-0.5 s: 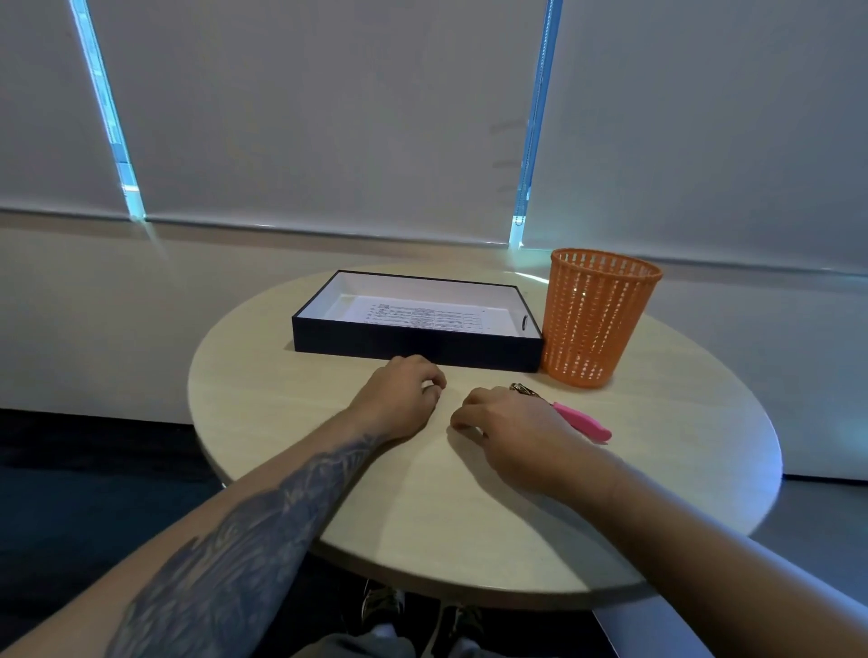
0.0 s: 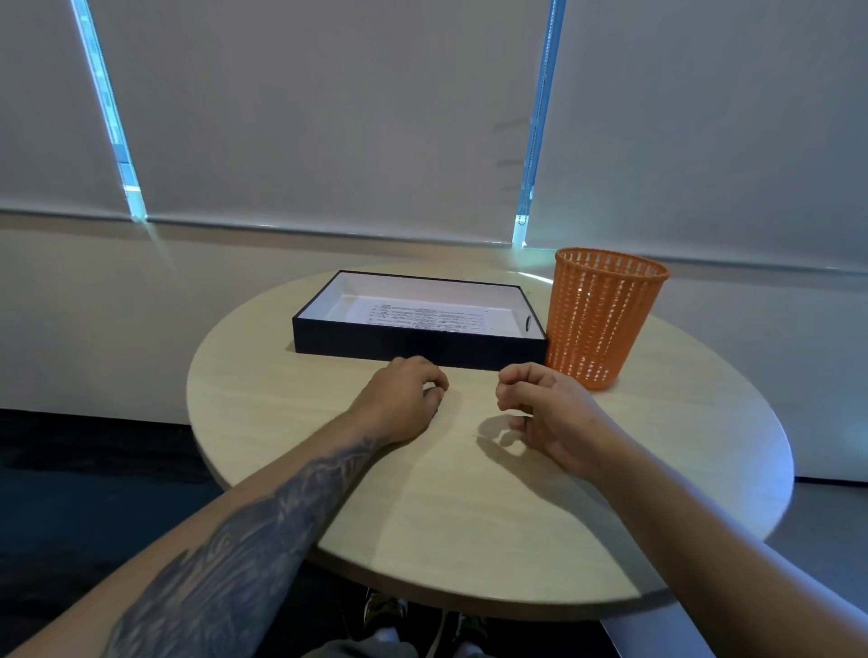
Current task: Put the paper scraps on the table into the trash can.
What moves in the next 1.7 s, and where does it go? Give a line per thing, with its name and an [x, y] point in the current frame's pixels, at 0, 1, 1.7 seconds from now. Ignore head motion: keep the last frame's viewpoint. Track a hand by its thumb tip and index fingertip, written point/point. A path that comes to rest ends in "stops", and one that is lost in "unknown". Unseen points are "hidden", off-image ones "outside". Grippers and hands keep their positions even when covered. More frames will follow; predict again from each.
tiny paper scrap: hidden [488, 444] [537, 376]
left hand: [440, 384]/[447, 383] [439, 385]/[446, 385] [470, 356]/[485, 356]
right hand: [497, 400]/[495, 381] [508, 441]/[479, 435] [541, 374]/[534, 378]

